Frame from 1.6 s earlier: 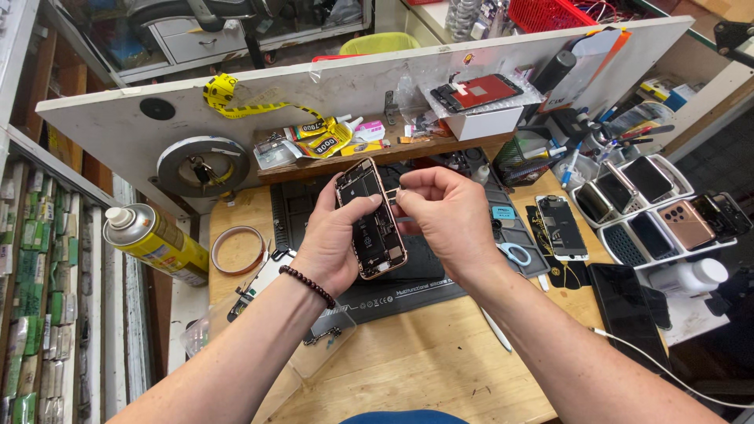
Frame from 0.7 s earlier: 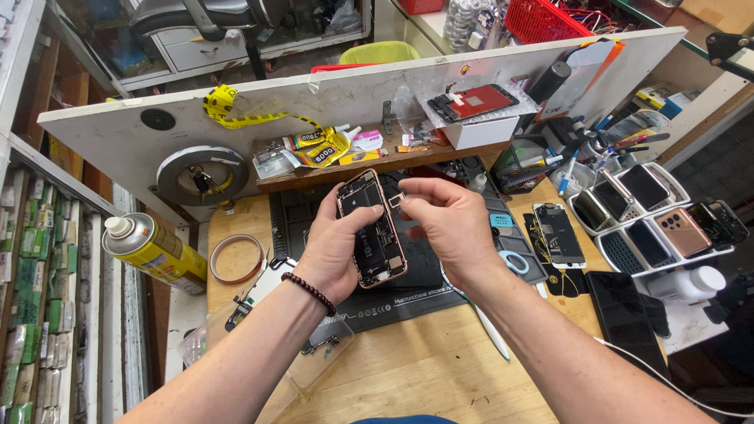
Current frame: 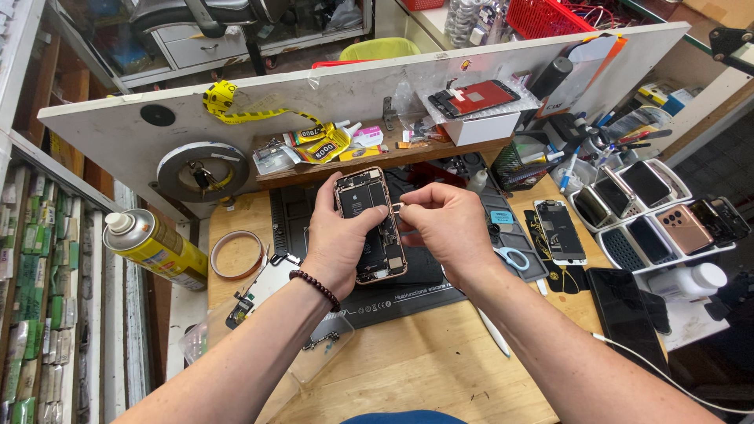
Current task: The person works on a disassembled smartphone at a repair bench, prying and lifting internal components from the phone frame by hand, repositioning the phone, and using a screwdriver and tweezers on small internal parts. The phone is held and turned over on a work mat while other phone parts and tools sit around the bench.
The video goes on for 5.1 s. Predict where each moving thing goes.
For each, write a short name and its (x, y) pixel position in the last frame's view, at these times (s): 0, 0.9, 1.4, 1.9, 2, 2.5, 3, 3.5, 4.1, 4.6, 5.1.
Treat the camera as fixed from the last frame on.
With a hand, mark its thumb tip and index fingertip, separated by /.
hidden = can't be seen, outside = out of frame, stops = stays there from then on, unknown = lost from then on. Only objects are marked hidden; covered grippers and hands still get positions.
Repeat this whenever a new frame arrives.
opened rose-gold phone frame with battery: (372, 226) (376, 227) (381, 248) (377, 261) (376, 264) (375, 269) (388, 267) (397, 263) stops
small SIM card tray: (397, 208) (403, 211) (434, 224) hidden hidden hidden hidden hidden hidden hidden hidden
slim copper-colored screwdriver: hidden hidden hidden hidden hidden hidden hidden hidden hidden (448, 213) (450, 192)
left hand: (384, 210)/(346, 172) (386, 212)/(357, 176) (371, 239)/(358, 206) (377, 247)/(357, 215) (375, 252)/(353, 220) (375, 258)/(350, 227) (387, 253)/(365, 223) (396, 254)/(372, 225) (397, 261)/(370, 233) stops
right hand: (401, 204)/(399, 203) (406, 208)/(406, 207) (438, 223)/(439, 219) (432, 214)/(433, 211) (434, 214)/(434, 211) (448, 238)/(448, 234) (388, 221)/(385, 201) (477, 250)/(488, 248) (467, 249)/(467, 241) (452, 223)/(456, 214) (437, 201)/(429, 200)

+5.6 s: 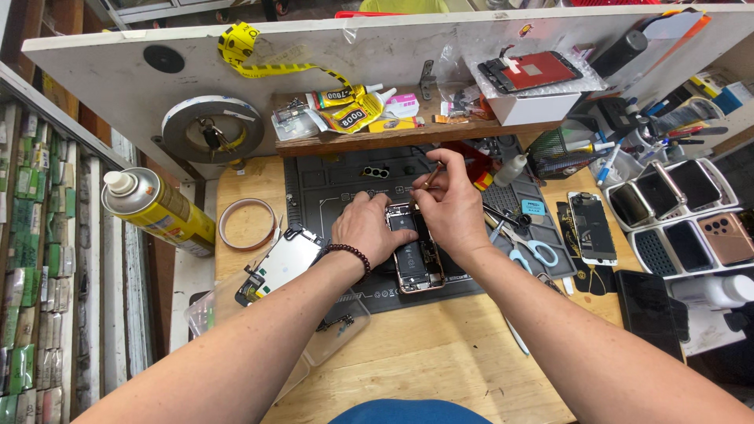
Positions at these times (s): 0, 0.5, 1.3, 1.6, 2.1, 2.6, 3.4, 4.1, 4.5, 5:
slim copper-colored screwdriver: (429, 180) (428, 180) (475, 203) (473, 218) (470, 241) (470, 241) hidden hidden hidden hidden
brass-colored precision screwdriver: hidden hidden hidden hidden (472, 207) (495, 180) (432, 191) (432, 192) (404, 188) (404, 190)
right hand: (417, 191)/(432, 155) (413, 192)/(428, 164) (475, 187)/(479, 187) (487, 228)/(489, 224) (479, 217)/(482, 209) (486, 178)/(501, 156) (423, 194)/(428, 177) (421, 196)/(425, 180) (402, 187)/(404, 176) (409, 187)/(396, 174)

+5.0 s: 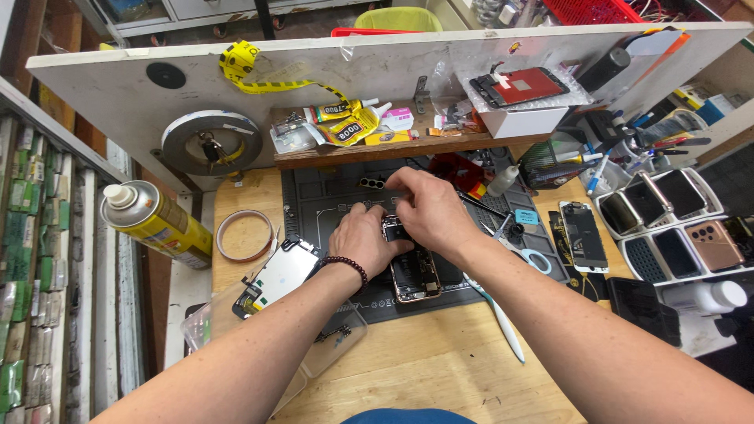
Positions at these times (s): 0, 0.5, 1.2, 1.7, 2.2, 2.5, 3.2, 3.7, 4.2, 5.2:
brass-colored precision screwdriver: (399, 200) (401, 200) (416, 204) (417, 204) (401, 206) (400, 206) (396, 208) (413, 205) hidden hidden
left hand: (409, 250)/(383, 220) (410, 248)/(382, 217) (387, 227)/(382, 221) (336, 207)/(337, 205) (315, 208)/(323, 203) (311, 211)/(323, 200) (385, 234)/(379, 224) (386, 230)/(383, 222) (341, 210)/(346, 207) (329, 201)/(329, 188)
right hand: (405, 198)/(392, 185) (408, 203)/(398, 190) (414, 198)/(411, 184) (412, 204)/(407, 191) (401, 209)/(395, 196) (388, 210)/(383, 198) (399, 201)/(387, 190) (409, 206)/(400, 188) (422, 202)/(411, 187) (394, 219)/(387, 195)

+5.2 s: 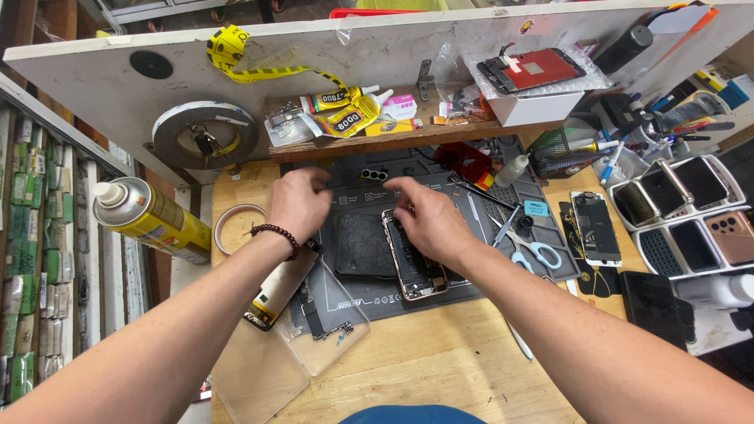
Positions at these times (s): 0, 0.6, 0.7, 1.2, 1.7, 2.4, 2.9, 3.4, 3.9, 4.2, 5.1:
left hand: (331, 192)/(331, 178) (319, 199)/(323, 191) (313, 201)/(316, 193) (404, 255)/(383, 217) (403, 259)/(382, 208) (400, 260)/(394, 210) (399, 254)/(404, 211) (403, 255)/(403, 207) (403, 257)/(400, 207) (404, 257)/(398, 207) (407, 216)/(402, 195)
right hand: (397, 211)/(390, 186) (409, 220)/(401, 191) (404, 220)/(394, 190) (401, 221)/(380, 193) (408, 215)/(391, 188) (419, 223)/(418, 210) (417, 213)/(416, 209) (425, 201)/(423, 196) (413, 205)/(415, 199) (416, 205)/(417, 198) (420, 215)/(420, 202)

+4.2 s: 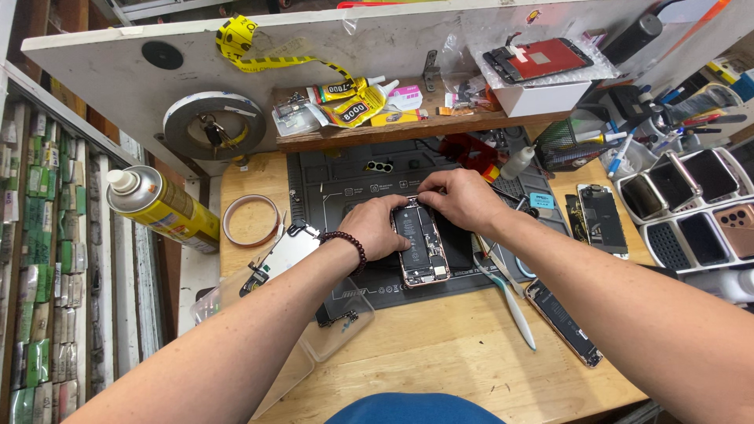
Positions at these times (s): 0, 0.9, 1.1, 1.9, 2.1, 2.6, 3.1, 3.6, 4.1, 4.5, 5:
brass-colored precision screwdriver: hidden hidden hidden (495, 191) (478, 185) (449, 180) (448, 181) (421, 177) (412, 178) (426, 179) (437, 186)
left hand: (409, 250)/(404, 200) (412, 209)/(407, 189) (410, 201)/(406, 197) (411, 196)/(406, 193) (408, 211)/(402, 201) (427, 252)/(419, 217) stops
right hand: (422, 198)/(422, 192) (426, 208)/(425, 195) (424, 210)/(424, 198) (496, 155)/(491, 162) (474, 179)/(479, 163) (444, 176)/(446, 160) (441, 178)/(444, 163) (418, 179)/(421, 168) (417, 178)/(408, 169) (424, 176)/(414, 161) (440, 180)/(429, 161)

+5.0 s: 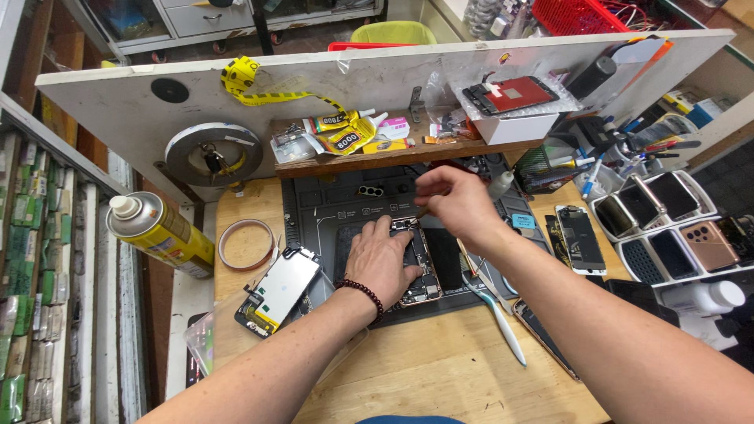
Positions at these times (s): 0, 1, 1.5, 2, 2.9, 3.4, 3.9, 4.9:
opened rose-gold phone frame with battery: (415, 261) (407, 265) (405, 263) (409, 260) (405, 261) (398, 264) (404, 261) (403, 251)
brass-colored precision screwdriver: (425, 210) (464, 207) hidden hidden hidden hidden hidden hidden
left hand: (418, 274)/(408, 237) (327, 215)/(334, 210) (336, 214)/(340, 210) (414, 299)/(401, 236) (410, 300)/(414, 246) (398, 243)/(382, 221) (410, 237)/(406, 228) (404, 230)/(394, 222)
right hand: (428, 203)/(417, 186) (460, 217)/(455, 198) (428, 276)/(428, 253) (427, 267)/(427, 247) (419, 261)/(422, 250) (419, 257)/(423, 252) (411, 250)/(412, 249) (423, 254)/(427, 260)

